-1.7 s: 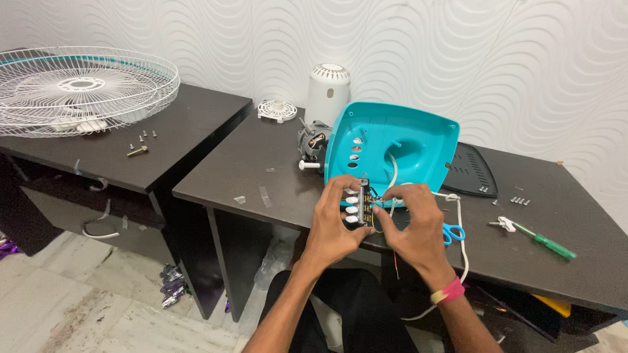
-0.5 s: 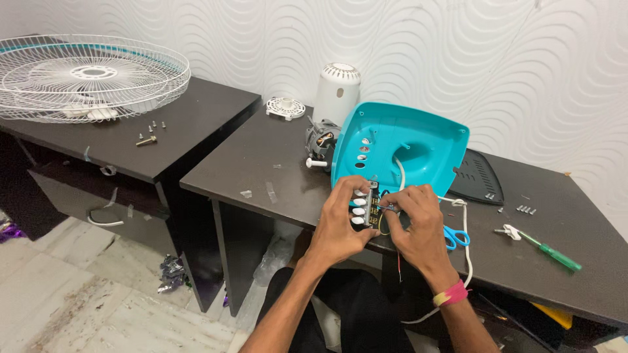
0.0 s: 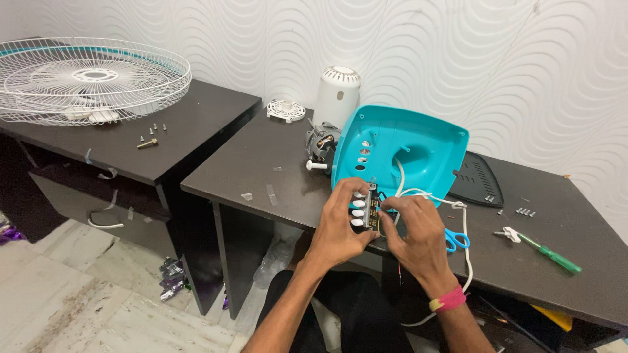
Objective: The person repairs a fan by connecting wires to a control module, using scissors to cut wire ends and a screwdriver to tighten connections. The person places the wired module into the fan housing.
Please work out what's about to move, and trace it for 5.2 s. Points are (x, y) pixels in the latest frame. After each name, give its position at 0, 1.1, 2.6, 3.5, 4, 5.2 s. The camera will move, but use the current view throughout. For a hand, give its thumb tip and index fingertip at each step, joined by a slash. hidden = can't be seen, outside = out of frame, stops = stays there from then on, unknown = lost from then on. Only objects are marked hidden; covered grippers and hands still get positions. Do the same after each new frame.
switch module with white buttons: (366, 210) (367, 212) (366, 211) (371, 209) (365, 197) (367, 200)
right hand: (383, 214)/(387, 204) (383, 214)/(388, 209) (383, 210)/(385, 207) (396, 199)/(389, 215) (381, 209)/(383, 190) (380, 200)/(385, 198)

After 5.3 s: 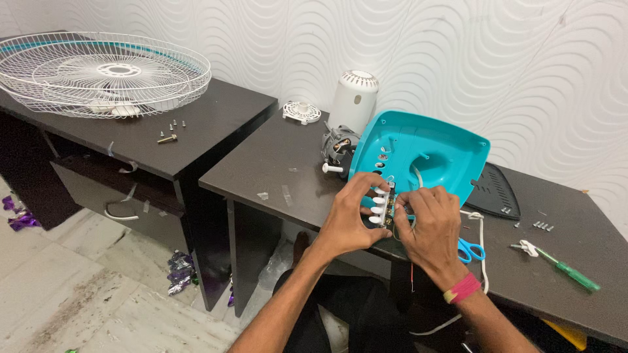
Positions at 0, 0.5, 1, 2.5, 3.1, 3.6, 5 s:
thin red wire: (411, 272) (411, 272) (411, 272) (411, 272) (411, 272) (400, 259) (404, 227)
right hand: (396, 206)/(402, 206) (395, 206)/(403, 207) (391, 206)/(399, 206) (395, 208)/(400, 208) (427, 222)/(423, 211) (402, 265)/(399, 255) (402, 225)/(403, 219)

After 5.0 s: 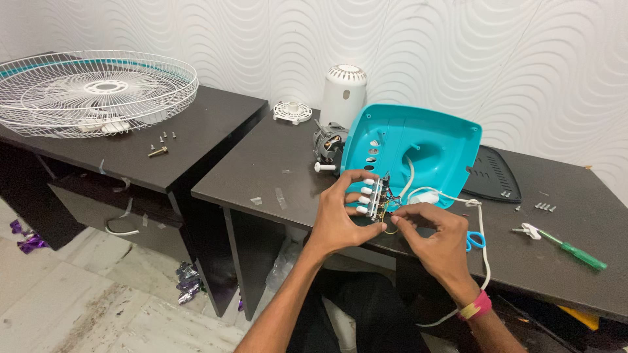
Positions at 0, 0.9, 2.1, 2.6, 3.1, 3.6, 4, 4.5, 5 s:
switch module with white buttons: (374, 198) (371, 195) (361, 199) stops
thin red wire: (394, 221) (406, 219) (435, 233) (443, 213) (432, 212) (437, 211) (437, 209) (444, 214) (443, 213)
left hand: (384, 225)/(375, 176) (385, 221)/(373, 174) (416, 235)/(419, 211) (438, 215)/(443, 210) (426, 210)/(432, 209) (426, 212)/(432, 208) (427, 210)/(432, 206) (438, 218)/(434, 217) (434, 218)/(436, 218)
right hand: (397, 218)/(398, 211) (404, 217)/(406, 211) (441, 207)/(435, 201) (496, 191)/(478, 187) (456, 240)/(469, 232) (470, 246)/(467, 234) (471, 254)/(457, 234) (461, 261)/(450, 232) (467, 243)/(466, 227)

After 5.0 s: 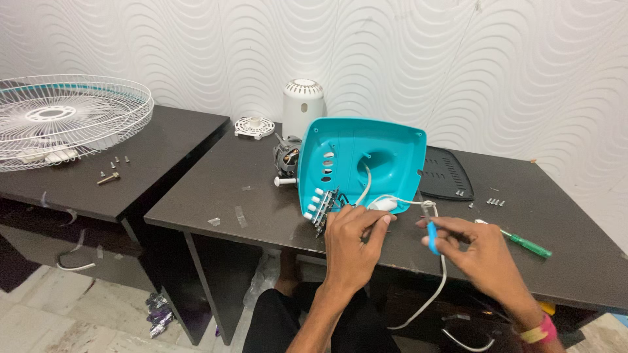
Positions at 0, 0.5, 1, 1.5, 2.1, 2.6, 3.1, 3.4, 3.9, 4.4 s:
blue-handled scissors: (432, 232) (426, 245) (417, 245) (417, 242) stops
thin red wire: (388, 217) (380, 215) (378, 214) (375, 210) (358, 219) (355, 219) (345, 221) stops
left hand: (389, 220)/(391, 221) (382, 214)/(387, 213) (380, 215)/(384, 208) (376, 211)/(376, 200) (304, 208)/(304, 201) (326, 236)/(307, 206) (326, 220)/(314, 206) (325, 212)/(320, 207) (329, 217)/(325, 211) (331, 219)/(327, 212)
right hand: (425, 241)/(424, 225) (428, 250)/(435, 243) (428, 246)/(425, 239) (374, 231)/(379, 211) (362, 213)/(365, 210) (356, 220)/(356, 216) (345, 221)/(345, 216) stops

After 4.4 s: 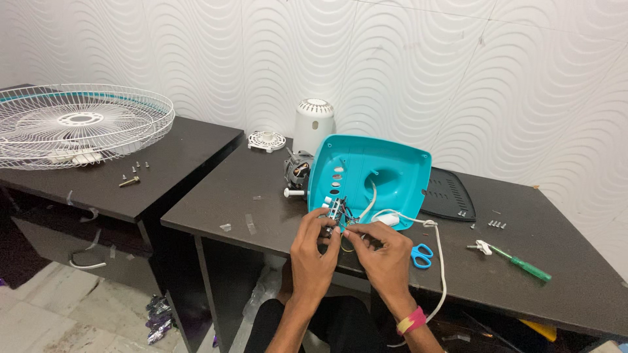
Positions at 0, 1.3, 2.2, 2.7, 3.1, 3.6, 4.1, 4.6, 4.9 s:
switch module with white buttons: (334, 213) (339, 213) (340, 215) (346, 214) (347, 216) (347, 217) (347, 216) (348, 219) (349, 231)
left hand: (338, 229)/(334, 223) (341, 237)/(342, 220) (341, 239)/(343, 222) (355, 241)/(348, 226) (353, 241)/(350, 227) (357, 235)/(353, 225) (353, 233)/(348, 225) (347, 237)/(346, 236) (348, 227)/(349, 220)
right hand: (348, 232)/(350, 226) (350, 226)/(354, 223) (352, 232)/(353, 223) (354, 231)/(358, 230) (360, 230)/(357, 229) stops

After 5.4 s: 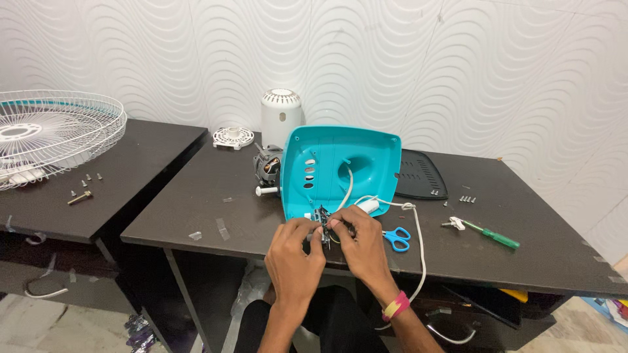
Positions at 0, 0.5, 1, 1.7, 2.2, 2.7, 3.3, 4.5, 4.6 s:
switch module with white buttons: (321, 226) (320, 222) (322, 223) (328, 235) (330, 237) (326, 240) (324, 243) (324, 235) (325, 234)
thin red wire: (328, 225) (332, 224) (335, 222) (336, 221) (338, 222) (344, 228) (347, 238) stops
left hand: (318, 231)/(318, 228) (327, 233)/(325, 224) (328, 233)/(326, 225) (332, 224)/(332, 219) (329, 230)/(327, 228) (328, 228)/(334, 217) (338, 253)/(323, 222) (335, 250)/(317, 206) (335, 252)/(320, 204)
right hand: (333, 220)/(331, 221) (333, 220)/(331, 222) (333, 221)/(336, 219) (335, 218)/(336, 218) (338, 215)/(336, 217) (353, 209)/(345, 214) (335, 253)/(337, 224) (407, 237)/(406, 226) (418, 233)/(417, 225)

